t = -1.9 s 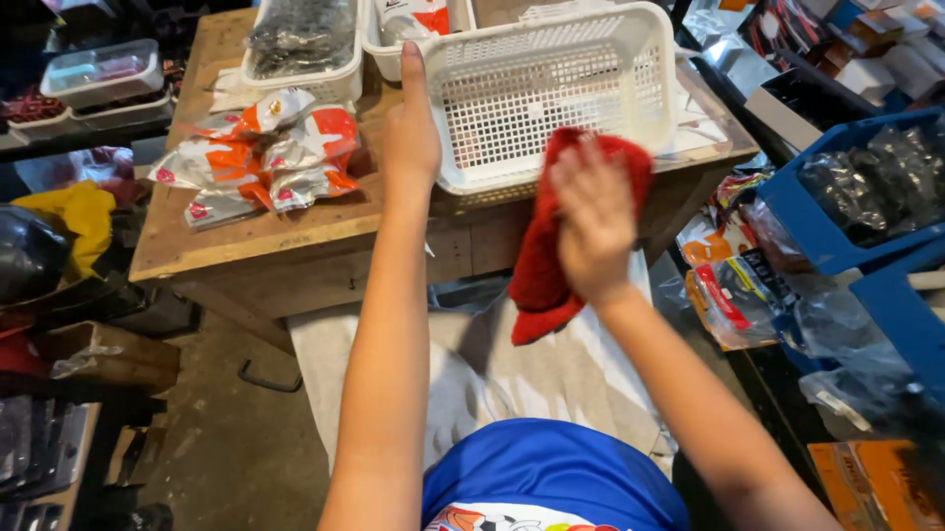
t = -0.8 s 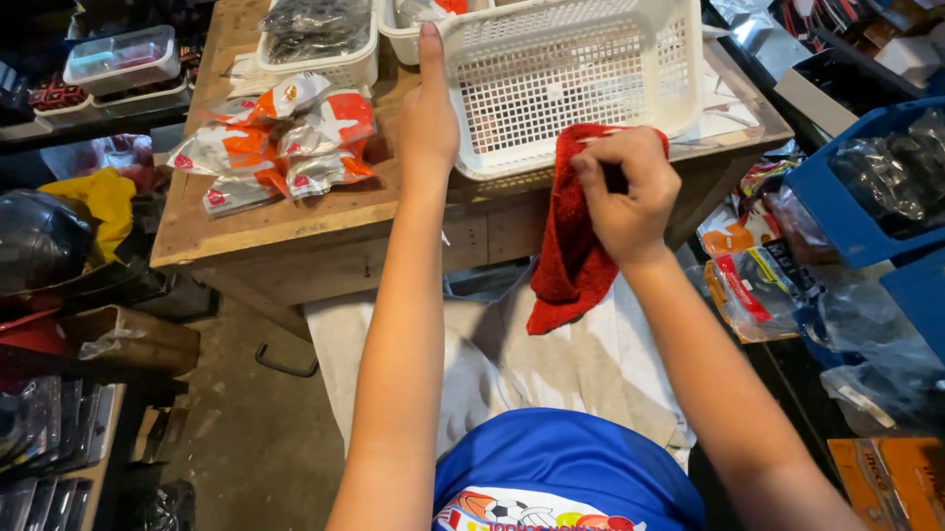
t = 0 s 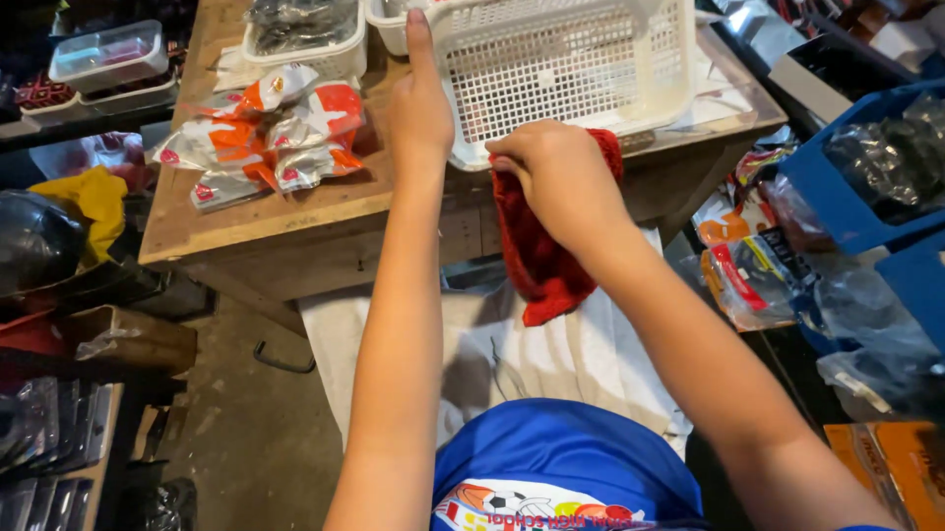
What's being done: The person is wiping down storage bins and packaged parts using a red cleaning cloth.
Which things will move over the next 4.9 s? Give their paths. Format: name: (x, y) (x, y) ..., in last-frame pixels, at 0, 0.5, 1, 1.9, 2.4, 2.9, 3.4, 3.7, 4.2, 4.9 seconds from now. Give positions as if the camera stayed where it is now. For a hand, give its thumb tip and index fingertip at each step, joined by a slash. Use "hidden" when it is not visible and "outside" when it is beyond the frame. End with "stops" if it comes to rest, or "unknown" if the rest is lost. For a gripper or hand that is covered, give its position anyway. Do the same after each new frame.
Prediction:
red cleaning cloth: (543, 248) (581, 231) (562, 236) (583, 232) (579, 227) (581, 230) (570, 232) (582, 230) (569, 234) (578, 235)
left hand: (414, 28)/(461, 97) (408, 27)/(458, 74) (409, 24)/(461, 96) (408, 30)/(458, 107) stops
right hand: (506, 166)/(498, 146) (615, 137)/(604, 123) (535, 153)/(528, 146) (583, 143)/(579, 134) (562, 146)/(558, 138) (564, 146)/(565, 141) (541, 154)/(543, 148) (569, 149)/(568, 140) (541, 157)/(545, 155) (560, 152)/(557, 144)

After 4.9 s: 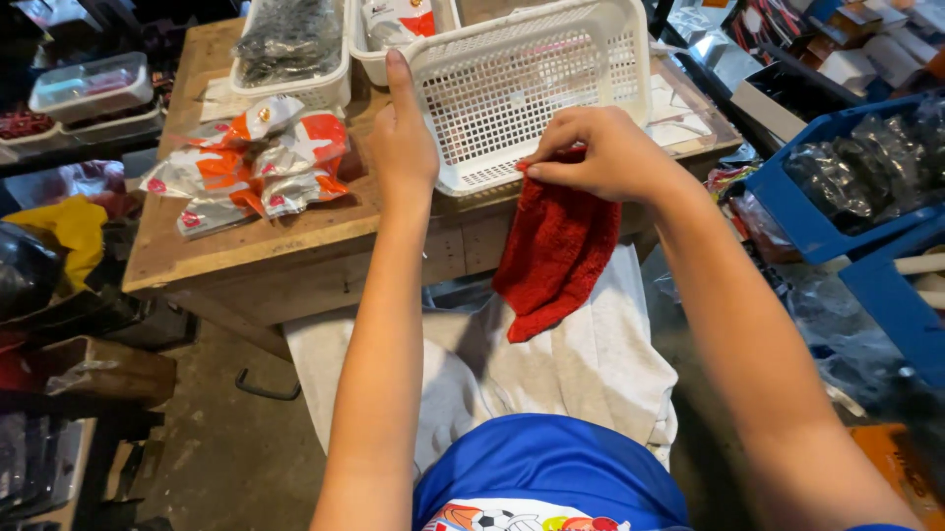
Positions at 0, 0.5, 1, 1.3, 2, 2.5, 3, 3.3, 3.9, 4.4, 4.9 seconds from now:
left hand: (392, 65)/(438, 134) (396, 68)/(437, 105) (402, 69)/(428, 81) (409, 70)/(444, 86) (403, 71)/(428, 78) (398, 70)/(427, 80) (400, 66)/(447, 127) (397, 67)/(445, 116) (402, 68)/(427, 77) (405, 68)/(445, 94) (399, 67)/(432, 92)
right hand: (537, 173)/(535, 165) (516, 182)/(519, 181) (513, 184)/(517, 185) (515, 186)/(517, 188) (518, 186)/(519, 187) (563, 164)/(555, 160) (523, 175)/(513, 172) (576, 153)/(556, 155) (537, 179)/(526, 171) (534, 180)/(519, 175) (562, 171)/(542, 164)

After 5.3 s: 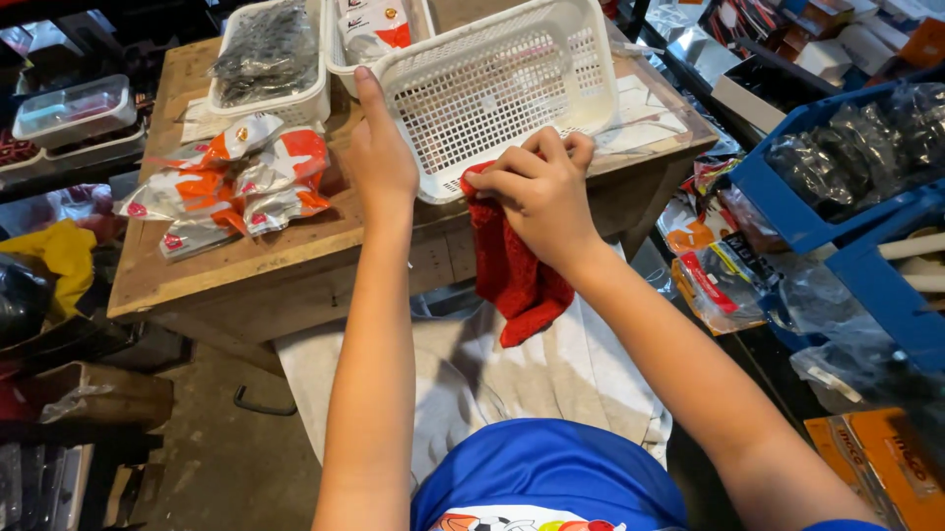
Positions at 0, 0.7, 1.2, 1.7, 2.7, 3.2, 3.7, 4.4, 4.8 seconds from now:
left hand: (358, 81)/(417, 130) (360, 87)/(405, 121) (393, 103)/(404, 102) (389, 104)/(388, 77) (387, 101)/(398, 80) (387, 100)/(400, 80) (386, 101)/(398, 81) (393, 98)/(403, 82) (394, 96)/(415, 81)
right hand: (487, 185)/(471, 182) (466, 202)/(450, 197) (507, 166)/(488, 161) (500, 178)/(486, 165) (507, 172)/(492, 168) (506, 174)/(491, 168) (506, 175)/(489, 169) (498, 183)/(496, 175) (518, 184)/(498, 175)

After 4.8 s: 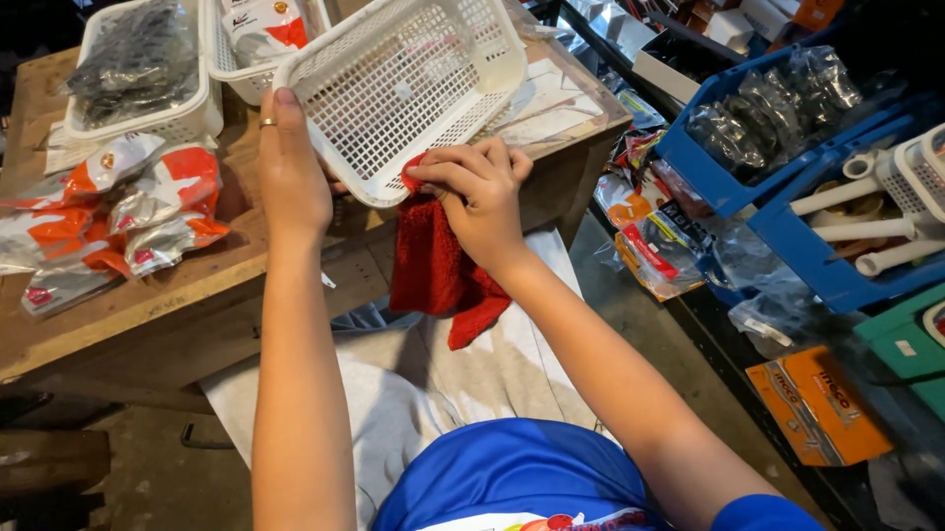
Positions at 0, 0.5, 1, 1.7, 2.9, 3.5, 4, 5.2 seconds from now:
empty white perforated plastic basket: (403, 89) (403, 91) (402, 91) (414, 109) (384, 86) (378, 79) (384, 82) (387, 101)
red cleaning cloth: (440, 264) (436, 266) (437, 265) (446, 297) (428, 273) stops
left hand: (278, 101)/(305, 80) (274, 101)/(304, 78) (275, 103)/(300, 73) (282, 128)/(310, 138) (264, 92)/(277, 75) (252, 92)/(269, 74) (256, 95)/(276, 83) (268, 124)/(282, 103)
right hand: (434, 183)/(410, 175) (432, 185)/(408, 178) (431, 186)/(409, 179) (409, 210)/(417, 210) (391, 170)/(393, 167) (386, 174)/(386, 174) (386, 178)/(385, 175) (411, 192)/(391, 185)

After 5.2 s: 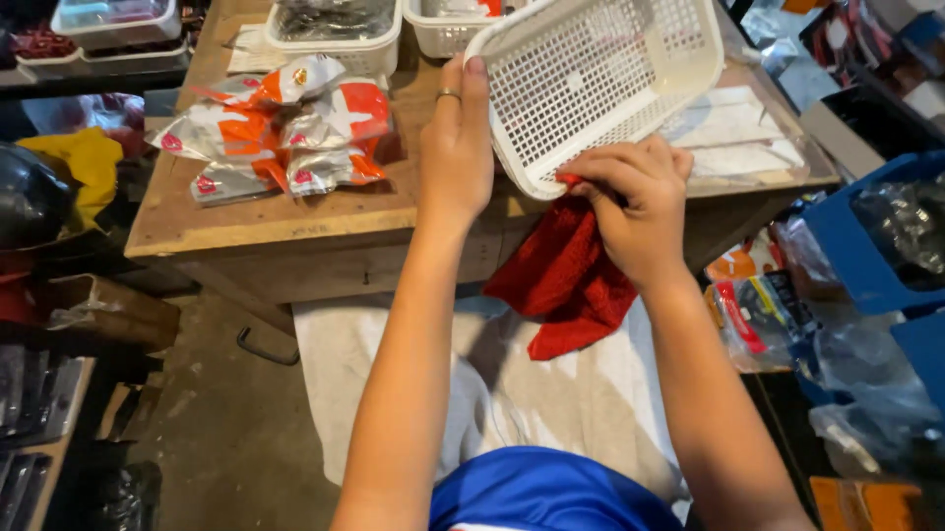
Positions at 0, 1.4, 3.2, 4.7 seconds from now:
empty white perforated plastic basket: (588, 80) (564, 60) (552, 92) (563, 69)
red cleaning cloth: (564, 274) (559, 229) (576, 227) (597, 245)
left hand: (472, 73)/(479, 53) (468, 68)/(467, 52) (655, 395)/(688, 376) (538, 181)/(437, 22)
right hand: (577, 185)/(562, 172) (594, 47)/(588, 41) (638, 96)/(625, 84) (629, 132)/(597, 130)

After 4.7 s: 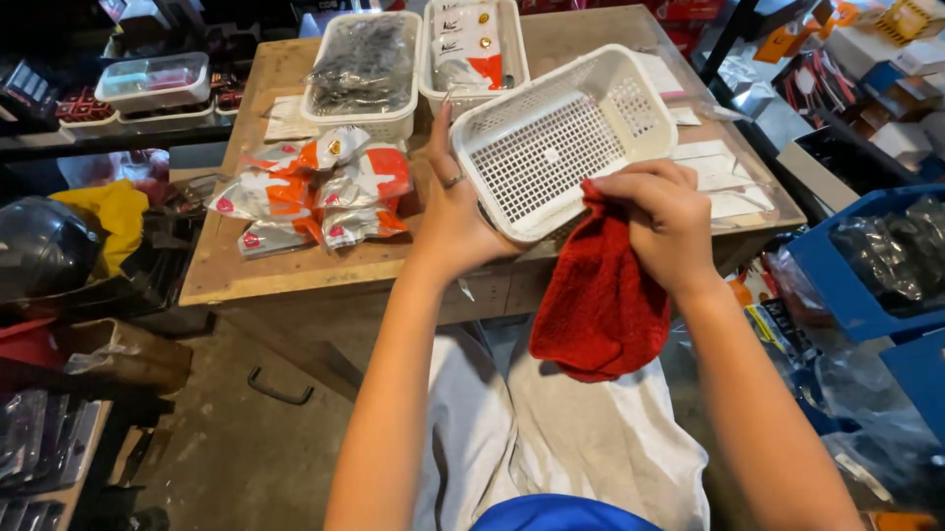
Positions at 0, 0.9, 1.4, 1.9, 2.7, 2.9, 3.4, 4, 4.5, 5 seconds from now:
empty white perforated plastic basket: (561, 143) (685, 155) (600, 158) (571, 168) (564, 156) (555, 152) (560, 165) stops
red cleaning cloth: (600, 292) (672, 318) (601, 329) (578, 311) (572, 320) (560, 324) (578, 312) (578, 309) (586, 321) (607, 306)
left hand: (543, 236)/(454, 108) (649, 247)/(626, 159) (577, 254)/(541, 140) (549, 242)/(468, 126) (548, 234)/(461, 122) (554, 238)/(466, 125) (555, 249)/(472, 133) (553, 255)/(483, 140) (555, 253)/(482, 153) (564, 253)/(489, 154)
right hand: (621, 192)/(594, 192) (730, 253)/(697, 206) (593, 267)/(578, 220) (607, 246)/(587, 201) (584, 256)/(574, 201) (552, 270)/(553, 213) (574, 235)/(571, 200) (578, 218)/(581, 202) (564, 236)/(562, 230) (590, 209)/(595, 198)

